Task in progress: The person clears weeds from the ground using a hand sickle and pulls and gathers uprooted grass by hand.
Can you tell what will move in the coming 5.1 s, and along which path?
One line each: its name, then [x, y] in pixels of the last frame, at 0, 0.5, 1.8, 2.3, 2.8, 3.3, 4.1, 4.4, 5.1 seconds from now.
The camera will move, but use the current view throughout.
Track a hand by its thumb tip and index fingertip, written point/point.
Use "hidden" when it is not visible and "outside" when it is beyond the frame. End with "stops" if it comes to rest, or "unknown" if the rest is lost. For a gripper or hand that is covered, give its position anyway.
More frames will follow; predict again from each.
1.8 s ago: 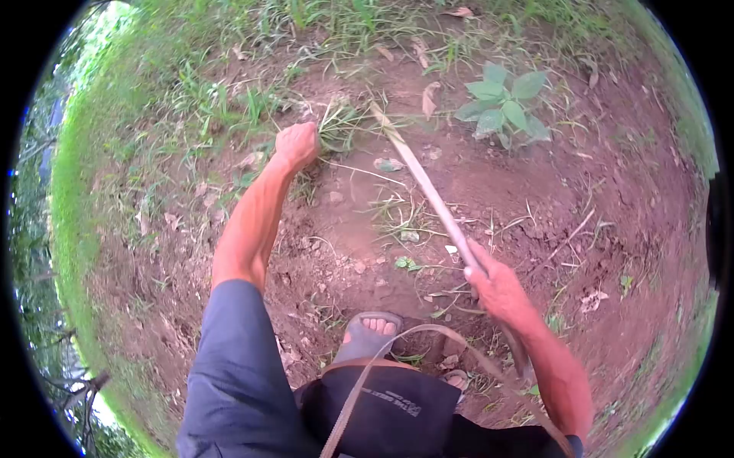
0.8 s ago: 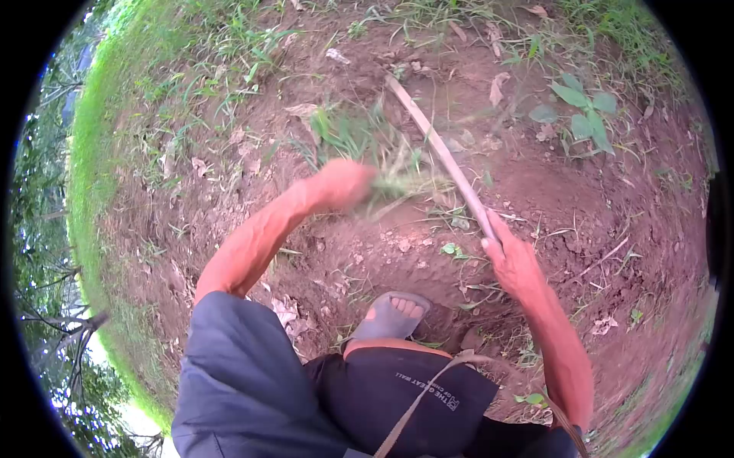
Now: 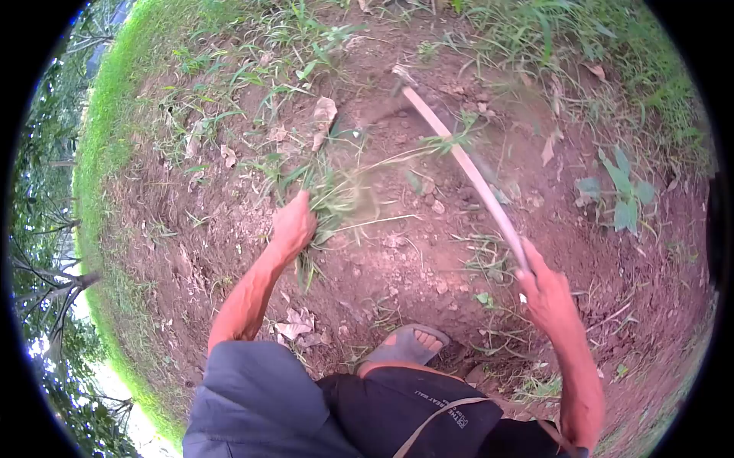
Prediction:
long wooden-handled sickle: [476, 183] [416, 111] [335, 126] [295, 151] [267, 151] [337, 102] [366, 64] [447, 74] [336, 76]
bunch of grass weeds: [336, 204] [325, 205] [320, 210] [310, 210] [302, 210] [301, 202] stops
left hand: [311, 211]/[310, 207] [304, 213]/[299, 208] [304, 215]/[295, 209] [296, 214]/[290, 211] [292, 218]/[286, 209] [295, 218]/[288, 208] [298, 212]/[286, 206] [297, 212]/[287, 207] [300, 217]/[287, 209]
right hand: [523, 271]/[525, 240] [456, 161]/[457, 141] [409, 155]/[407, 135] [348, 160]/[352, 146] [306, 160]/[316, 152] [373, 113]/[390, 113] [398, 78]/[411, 81] [497, 105]/[505, 108] [373, 108]/[379, 93]

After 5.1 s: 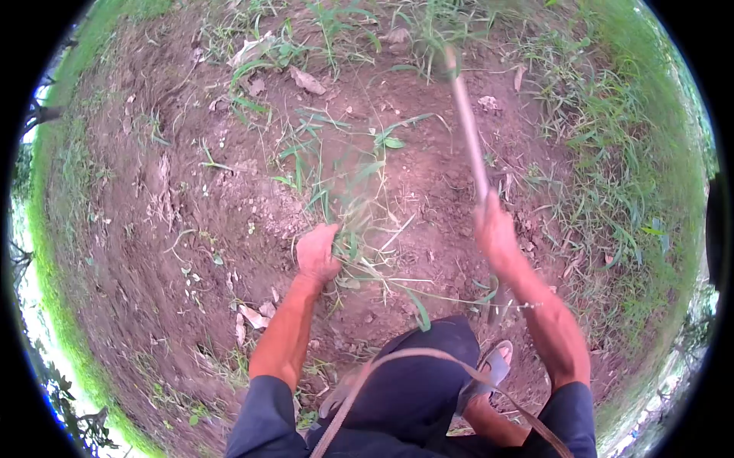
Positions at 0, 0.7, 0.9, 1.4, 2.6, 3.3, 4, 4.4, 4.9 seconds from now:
long wooden-handled sickle: [473, 149] [411, 159] [415, 228] [528, 316] [517, 272] [525, 271] [541, 279] [535, 299] [534, 306]
bunch of grass weeds: [358, 235] [359, 233] [357, 232] [352, 192] [313, 332] [326, 417] hidden hidden hidden
left hand: [345, 245]/[336, 227] [343, 242]/[337, 227] [343, 241]/[336, 226] [337, 206]/[340, 172] [303, 358]/[295, 348] [318, 430]/[307, 420] [486, 409]/[483, 390] [589, 342]/[578, 325] [554, 232]/[544, 215]
right hand: [481, 212]/[491, 199] [446, 224]/[452, 213] [464, 296]/[467, 278] [541, 389]/[547, 376] [529, 353]/[535, 337] [549, 352]/[550, 344] [530, 375]/[527, 375] [522, 398]/[522, 393] [511, 393]/[510, 391]

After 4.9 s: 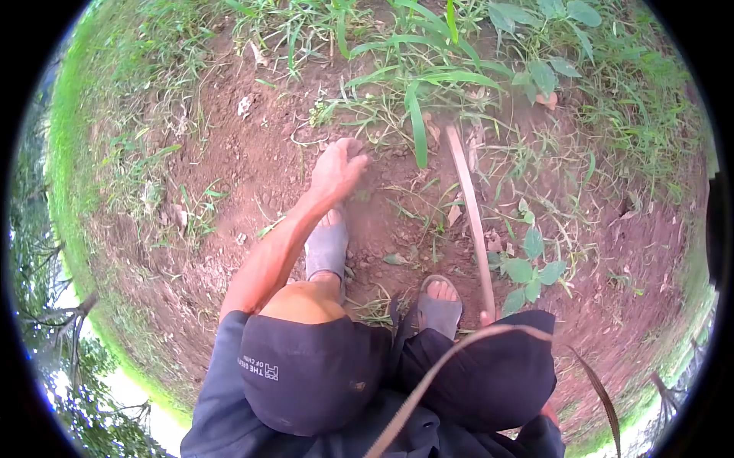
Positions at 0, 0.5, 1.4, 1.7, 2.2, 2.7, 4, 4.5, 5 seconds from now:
long wooden-handled sickle: [474, 218] [471, 205] [464, 165] [437, 148] [441, 114] [432, 116] [424, 80] [406, 54] [404, 9]
bunch of long-bladed green grass: [419, 92] [419, 92] [374, 171] [297, 169] [288, 126] [289, 121] [217, 108] [232, 99] [231, 98]
left hand: [363, 160]/[353, 147] [361, 136]/[348, 109] [348, 150]/[343, 147] [279, 163]/[276, 161] [276, 116]/[270, 115] [272, 115]/[268, 116] [217, 135]/[230, 136] [240, 116]/[245, 125] [240, 118]/[245, 126]
right hand: [485, 332]/[487, 328] [467, 296]/[469, 296] [483, 266]/[493, 268] [462, 249]/[475, 254] [470, 210]/[486, 221] [455, 209]/[471, 219] [437, 170]/[451, 175] [424, 133]/[438, 142] [408, 67]/[423, 77]

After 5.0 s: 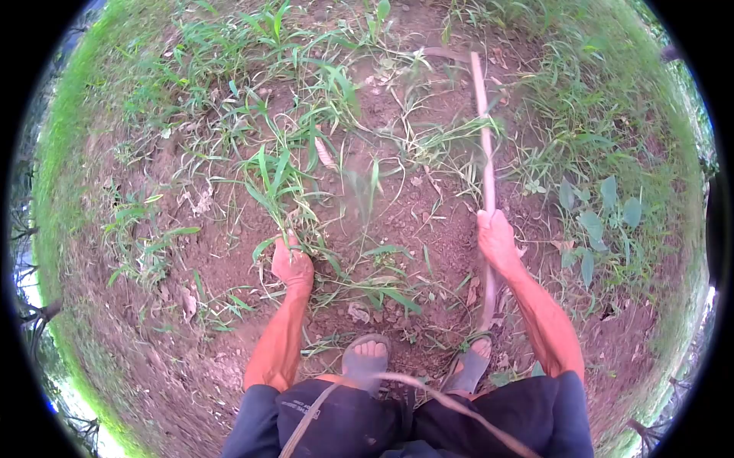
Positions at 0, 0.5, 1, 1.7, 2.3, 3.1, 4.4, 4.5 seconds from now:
long wooden-handled sickle: [487, 160] [479, 158] [470, 150] [450, 133] [436, 203] [477, 201] [497, 380] [508, 388]
bunch of long-bladed green grass: [292, 218] [293, 218] [297, 219] [298, 217] [291, 180] [425, 257] [450, 293] [442, 324]
left hand: [289, 232]/[291, 239] [290, 233]/[290, 238] [292, 235]/[293, 242] [292, 235]/[293, 239] [274, 203]/[253, 192] [383, 282]/[387, 265] [445, 274]/[461, 250] [434, 312]/[459, 297]
right hand: [480, 229]/[486, 236] [470, 215]/[472, 231] [468, 219]/[472, 232] [446, 179]/[454, 194] [459, 292]/[471, 291] [480, 272]/[490, 275] [469, 365]/[481, 360] [465, 368]/[478, 362]

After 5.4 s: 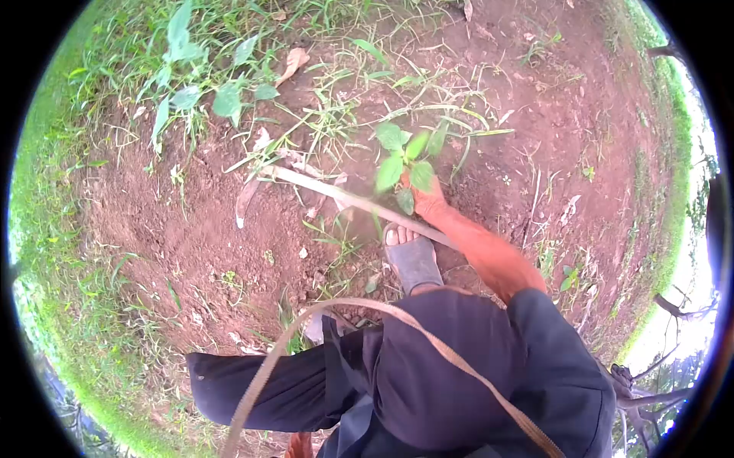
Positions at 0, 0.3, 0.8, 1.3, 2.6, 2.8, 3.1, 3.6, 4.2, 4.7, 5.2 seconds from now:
long wooden-handled sickle: [361, 204] [361, 204] [361, 204] [365, 210] [561, 120] [546, 168] [518, 209] [525, 185] [504, 168] [501, 184] [482, 153]
small broad-leaved plant: [408, 160] [400, 173] [405, 172] [422, 202] [541, 87] [535, 186] [530, 277] [537, 247] [507, 243] [508, 255] [500, 226]
left hand: [281, 362]/[274, 354] [280, 355]/[272, 346] [280, 352]/[270, 340] [255, 321]/[253, 306] [286, 241]/[279, 225] [286, 236]/[283, 221] [317, 221]/[307, 209] [303, 244]/[296, 228] [295, 241]/[291, 230] [300, 259]/[294, 230] [293, 249]/[289, 235]
right hand: [400, 179]/[401, 182] [402, 197]/[404, 201] [445, 194]/[450, 194] [420, 239]/[415, 226] [561, 103]/[554, 115] [534, 201]/[540, 191] [525, 262]/[520, 267] [530, 236]/[524, 253] [516, 225]/[510, 227] [513, 262]/[516, 264] [510, 228]/[504, 232]

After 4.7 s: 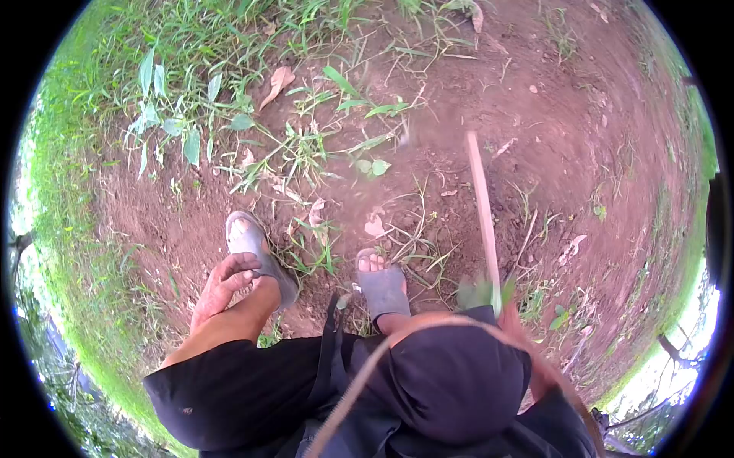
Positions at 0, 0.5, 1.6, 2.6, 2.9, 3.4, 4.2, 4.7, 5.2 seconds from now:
long wooden-handled sickle: [486, 223] [469, 189] [442, 162] [353, 189] [405, 200] [353, 174] [267, 150] [410, 179] [420, 193]
small broad-leaved plant: [486, 294] [481, 265] [439, 230] [389, 251] [474, 260] [373, 232] [242, 139] [478, 235] [482, 246]
bluish broad-leaved plant: [178, 114] [178, 114] [178, 114] [178, 114] [178, 114] [278, 44] [258, 94] [341, 100] [290, 125]
left hand: [255, 288]/[255, 261] [252, 278]/[254, 262] [253, 289]/[251, 271] [254, 282]/[251, 263] [247, 304]/[246, 289] [236, 315]/[232, 298] [221, 325]/[218, 307] [224, 325]/[221, 307] [222, 302]/[218, 286]
right hand: [485, 306]/[489, 308] [484, 274]/[480, 274] [462, 228]/[460, 239] [388, 241]/[385, 228] [450, 263]/[456, 259] [397, 227]/[407, 238] [255, 164]/[274, 173] [466, 240]/[471, 228] [465, 246]/[472, 238]

